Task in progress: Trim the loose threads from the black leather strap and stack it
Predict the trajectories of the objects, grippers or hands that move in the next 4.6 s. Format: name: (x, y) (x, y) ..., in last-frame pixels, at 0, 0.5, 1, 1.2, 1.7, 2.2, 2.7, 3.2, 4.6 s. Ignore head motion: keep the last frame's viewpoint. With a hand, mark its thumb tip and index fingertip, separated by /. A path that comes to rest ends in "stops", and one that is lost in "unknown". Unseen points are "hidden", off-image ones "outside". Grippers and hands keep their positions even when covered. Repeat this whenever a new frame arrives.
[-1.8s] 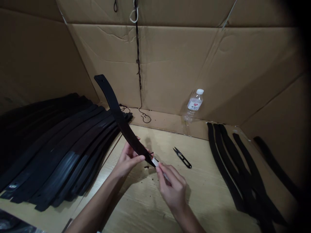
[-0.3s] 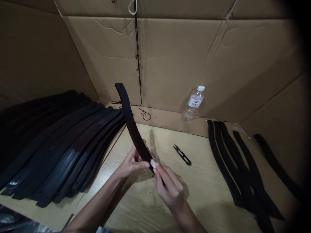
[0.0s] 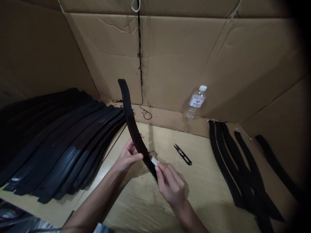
black leather strap: (137, 139) (142, 147) (142, 142) (141, 141) (139, 139) (139, 139) (137, 139) (141, 150) (133, 142)
white pen-shaped trimming tool: (159, 168) (158, 169) (157, 171) (158, 170) (158, 170) (158, 169) (158, 168) (159, 168) (153, 158)
left hand: (145, 157)/(143, 138) (141, 162)/(149, 143) (142, 160)/(148, 140) (144, 159)/(147, 139) (149, 164)/(147, 144) (150, 164)/(149, 145) (145, 158)/(145, 138) (140, 163)/(149, 143) (135, 158)/(140, 137)
right hand: (159, 168)/(156, 164) (159, 170)/(155, 167) (158, 169)/(155, 166) (157, 169)/(154, 166) (156, 169)/(154, 166) (156, 168)/(154, 165) (157, 168)/(156, 165) (159, 167)/(156, 168) (153, 157)/(150, 157)

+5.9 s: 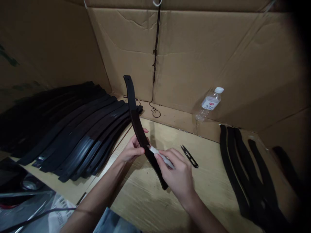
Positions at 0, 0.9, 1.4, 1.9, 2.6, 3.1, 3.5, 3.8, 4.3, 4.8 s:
black leather strap: (140, 135) (138, 136) (141, 138) (142, 138) (141, 136) (138, 133) (140, 136) (143, 141) (144, 142) (145, 142)
white pen-shaped trimming tool: (161, 157) (159, 160) (161, 162) (160, 164) (160, 161) (158, 159) (160, 159) (163, 159) (161, 163) (162, 160)
left hand: (145, 152)/(147, 132) (140, 147)/(145, 126) (139, 155)/(150, 133) (138, 157)/(150, 134) (140, 155)/(149, 133) (148, 156)/(148, 139) (145, 153)/(149, 135) (142, 154)/(151, 135) (142, 157)/(154, 137) (144, 157)/(154, 137)
right hand: (159, 155)/(156, 156) (157, 158)/(154, 157) (158, 160)/(155, 161) (157, 161)/(154, 165) (157, 159)/(154, 160) (156, 159)/(152, 157) (158, 158)/(155, 157) (162, 157)/(159, 159) (159, 160)/(156, 165) (161, 158)/(158, 161)

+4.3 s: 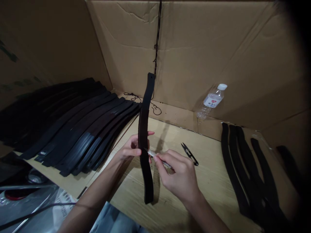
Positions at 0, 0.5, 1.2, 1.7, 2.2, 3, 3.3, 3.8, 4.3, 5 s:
black leather strap: (143, 138) (144, 139) (141, 130) (142, 138) (144, 144) (145, 143) (145, 143) (146, 143) (147, 135) (145, 138)
white pen-shaped trimming tool: (160, 160) (161, 157) (157, 155) (163, 153) (163, 156) (164, 158) (165, 158) (164, 156) (159, 154) (162, 154)
left hand: (141, 153)/(153, 134) (143, 153)/(154, 134) (151, 154)/(151, 138) (141, 145)/(150, 125) (139, 151)/(155, 135) (139, 153)/(156, 136) (139, 154)/(156, 137) (141, 152)/(156, 136) (149, 155)/(155, 138) (143, 150)/(156, 132)
right hand: (158, 157)/(155, 161) (160, 155)/(157, 158) (156, 154)/(153, 152) (162, 153)/(160, 152) (162, 154)/(158, 157) (162, 155)/(158, 159) (162, 155)/(159, 160) (161, 153)/(158, 154) (156, 153)/(155, 151) (161, 153)/(159, 152)

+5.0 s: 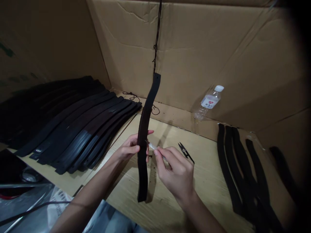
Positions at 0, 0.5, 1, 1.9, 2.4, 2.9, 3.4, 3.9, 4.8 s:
white pen-shaped trimming tool: (159, 153) (158, 155) (162, 156) (162, 158) (161, 157) (160, 155) (161, 157) (162, 157) (159, 153)
left hand: (140, 149)/(153, 132) (139, 151)/(153, 134) (139, 153)/(155, 137) (138, 157)/(156, 142) (138, 157)/(155, 141) (136, 153)/(153, 139) (137, 155)/(153, 141) (137, 156)/(155, 142) (143, 153)/(155, 137)
right hand: (158, 151)/(156, 151) (155, 153)/(153, 156) (160, 152)/(157, 156) (158, 154)/(155, 161) (158, 153)/(156, 158) (159, 153)/(156, 153) (158, 154)/(155, 157) (157, 153)/(156, 157) (158, 151)/(155, 151)

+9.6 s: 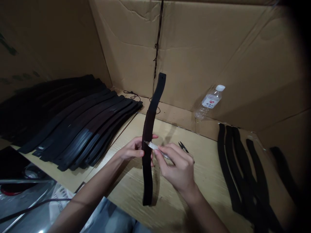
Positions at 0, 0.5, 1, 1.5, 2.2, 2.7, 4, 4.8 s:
black leather strap: (147, 138) (147, 139) (148, 143) (148, 139) (143, 126) (134, 129) hidden (38, 79)
white pen-shaped trimming tool: (159, 151) (162, 151) (163, 148) (177, 141) (180, 181) (182, 182) (181, 188) (181, 188)
left hand: (144, 155)/(158, 138) (143, 155)/(158, 139) (145, 153)/(160, 139) (149, 145)/(155, 132) (146, 130)/(149, 128) (139, 129)/(139, 130) unknown
right hand: (159, 150)/(157, 151) (160, 149)/(158, 153) (161, 147)/(159, 149) (175, 139)/(173, 142) (184, 186)/(179, 181) (183, 189)/(182, 180) (189, 204)/(192, 195) (188, 203)/(191, 195)

